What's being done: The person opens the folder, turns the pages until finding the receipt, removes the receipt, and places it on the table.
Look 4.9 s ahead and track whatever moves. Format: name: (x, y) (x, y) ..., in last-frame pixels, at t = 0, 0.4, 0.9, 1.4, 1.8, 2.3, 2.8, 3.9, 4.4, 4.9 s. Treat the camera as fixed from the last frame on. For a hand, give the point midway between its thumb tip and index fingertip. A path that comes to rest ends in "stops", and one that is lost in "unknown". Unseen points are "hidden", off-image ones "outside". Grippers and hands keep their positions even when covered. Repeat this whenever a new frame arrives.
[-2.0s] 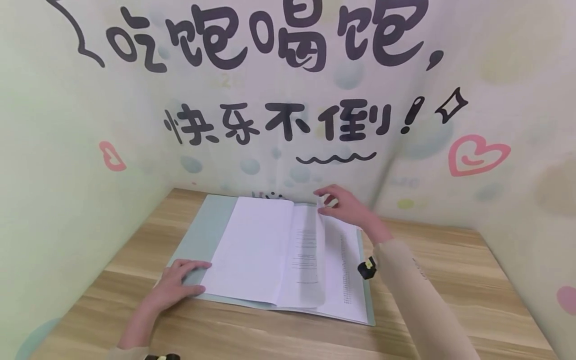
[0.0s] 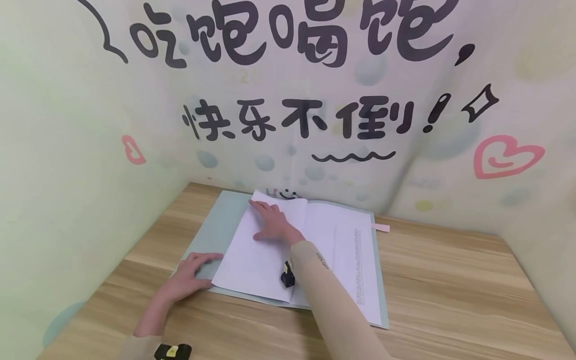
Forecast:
right hand: (251, 218) (250, 228) (250, 230) (251, 222) (276, 214) (348, 197) (374, 216) (367, 233) (368, 230) (369, 228)

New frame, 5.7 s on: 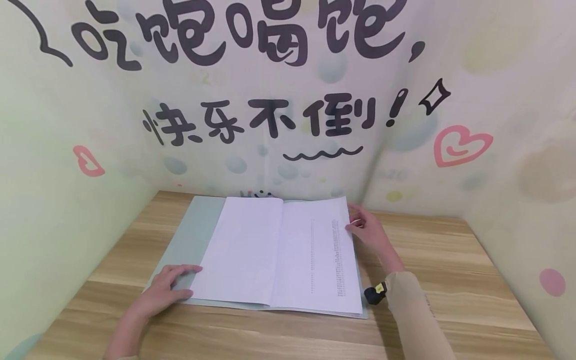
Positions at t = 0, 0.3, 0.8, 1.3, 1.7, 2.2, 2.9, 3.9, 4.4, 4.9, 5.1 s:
white sheet with narrow sideways text block: (316, 254) (316, 252) (314, 253) (304, 255) (286, 256) (255, 260) (225, 264) (217, 263) (221, 265) (231, 259) (231, 259)
right hand: (346, 215) (345, 215) (343, 215) (331, 197) (311, 184) (280, 177) (234, 189) (221, 217) (222, 224) (220, 233) (220, 234)

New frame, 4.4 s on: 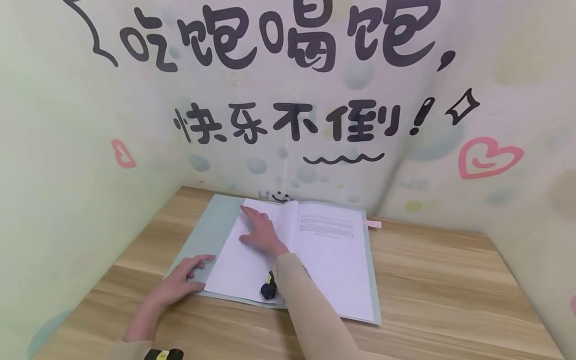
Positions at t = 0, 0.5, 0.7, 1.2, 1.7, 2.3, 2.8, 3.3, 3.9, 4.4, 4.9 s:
white sheet with narrow sideways text block: (248, 255) (261, 249) stops
right hand: (240, 222) (238, 231) (237, 232) (238, 231) (240, 229) (267, 207) (314, 205) (345, 217) (359, 230) stops

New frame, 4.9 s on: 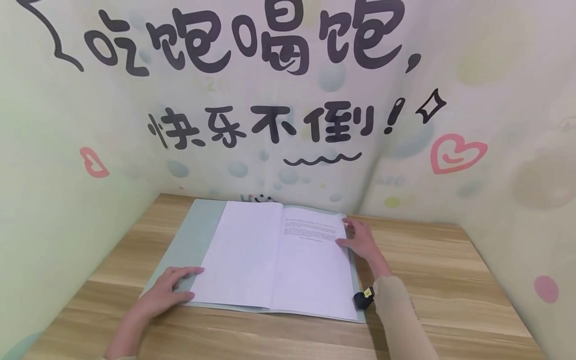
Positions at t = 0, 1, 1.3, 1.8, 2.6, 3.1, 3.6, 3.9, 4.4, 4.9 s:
white sheet with printed paragraph at top: (313, 261) (312, 259) (312, 259) (312, 257) (311, 255) (301, 253) (278, 249) (266, 248) (252, 250) (237, 253)
right hand: (339, 229) (341, 227) (343, 225) (342, 228) (340, 218) (319, 201) (289, 188) (273, 186) (253, 187) (232, 196)

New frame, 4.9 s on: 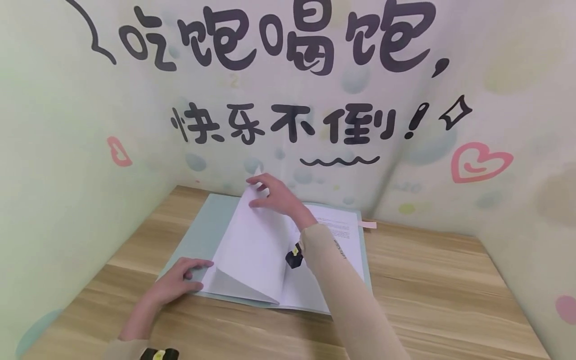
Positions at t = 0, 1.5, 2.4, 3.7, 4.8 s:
right hand: (248, 192) (236, 222) (233, 234) (245, 221) (341, 228)

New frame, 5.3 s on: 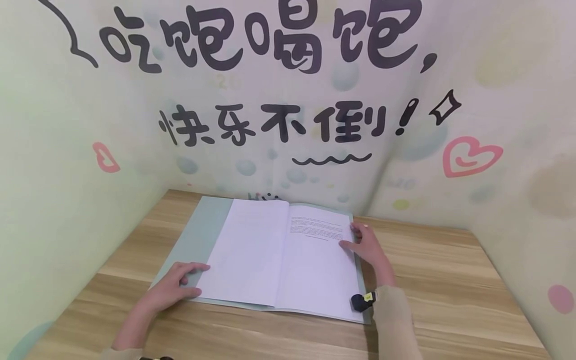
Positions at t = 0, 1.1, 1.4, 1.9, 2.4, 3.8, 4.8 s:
right hand: (345, 233) (348, 231) (350, 230) (349, 233) (349, 231) (351, 227) (347, 215)

